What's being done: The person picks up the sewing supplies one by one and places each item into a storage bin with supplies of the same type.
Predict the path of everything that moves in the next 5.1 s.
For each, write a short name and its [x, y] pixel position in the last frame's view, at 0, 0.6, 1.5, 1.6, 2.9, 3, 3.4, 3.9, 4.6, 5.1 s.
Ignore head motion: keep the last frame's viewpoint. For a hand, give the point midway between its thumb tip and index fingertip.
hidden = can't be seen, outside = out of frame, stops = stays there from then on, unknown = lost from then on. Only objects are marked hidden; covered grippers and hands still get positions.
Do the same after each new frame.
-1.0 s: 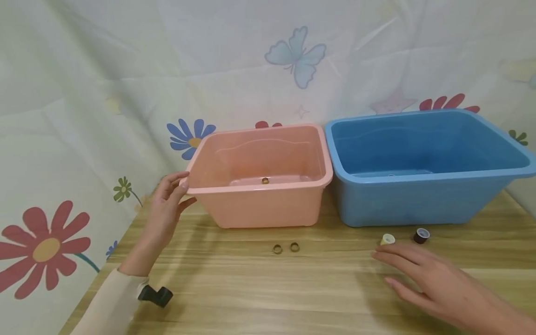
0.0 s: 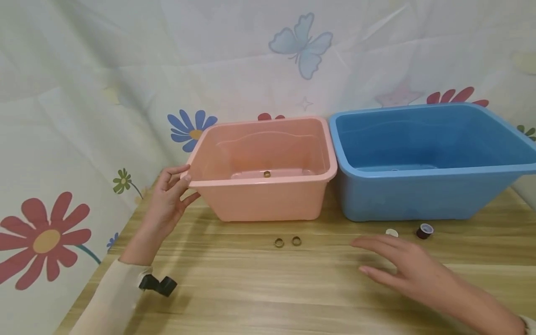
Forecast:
brass thimble ring: [296, 241] [296, 241] [296, 241] [296, 241] [296, 241] [296, 241] [296, 241] [296, 239] [298, 230] [300, 227]
right hand: [347, 253] [332, 248] [318, 239] [315, 239] [294, 238] [293, 237] [290, 239] [288, 238] [293, 231] [293, 229]

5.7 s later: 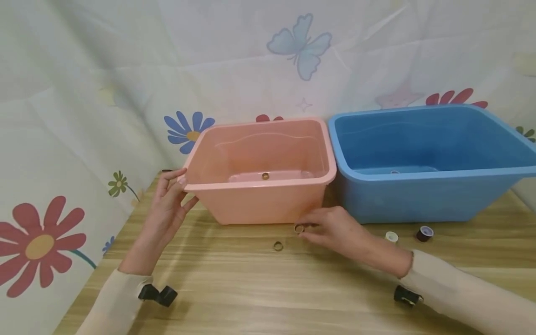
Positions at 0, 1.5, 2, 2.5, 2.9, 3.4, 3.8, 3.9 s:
brass thimble ring: [300, 229] [303, 204] [302, 195] [298, 177] [291, 167] [286, 147] [268, 123] [265, 116]
right hand: [292, 228] [297, 208] [297, 200] [291, 182] [286, 171] [280, 152] [262, 127] [260, 120]

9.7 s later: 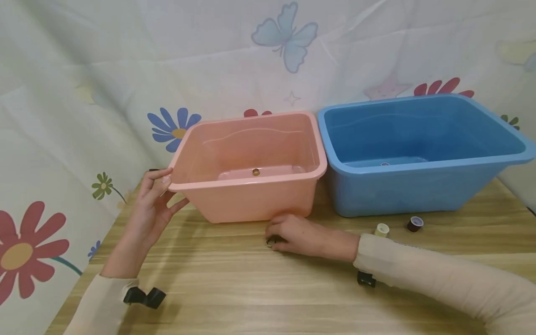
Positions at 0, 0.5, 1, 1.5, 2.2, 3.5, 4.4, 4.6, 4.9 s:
brass thimble ring: [271, 242] [274, 238] [289, 222] [291, 217] [295, 211] [298, 213] [300, 183] [297, 187] [291, 181]
right hand: [263, 242] [267, 239] [282, 225] [282, 221] [283, 214] [288, 215] [288, 189] [289, 190] [282, 186]

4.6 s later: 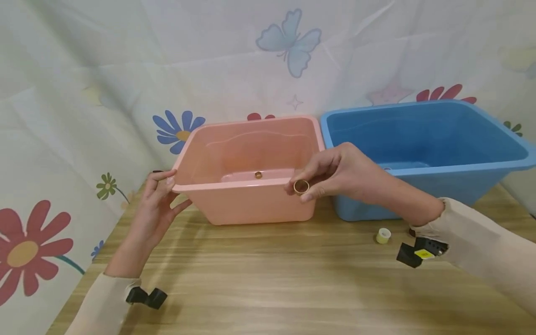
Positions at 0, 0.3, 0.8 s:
brass thimble ring: [301, 186] [295, 180] [288, 153]
right hand: [292, 192] [285, 187] [278, 159]

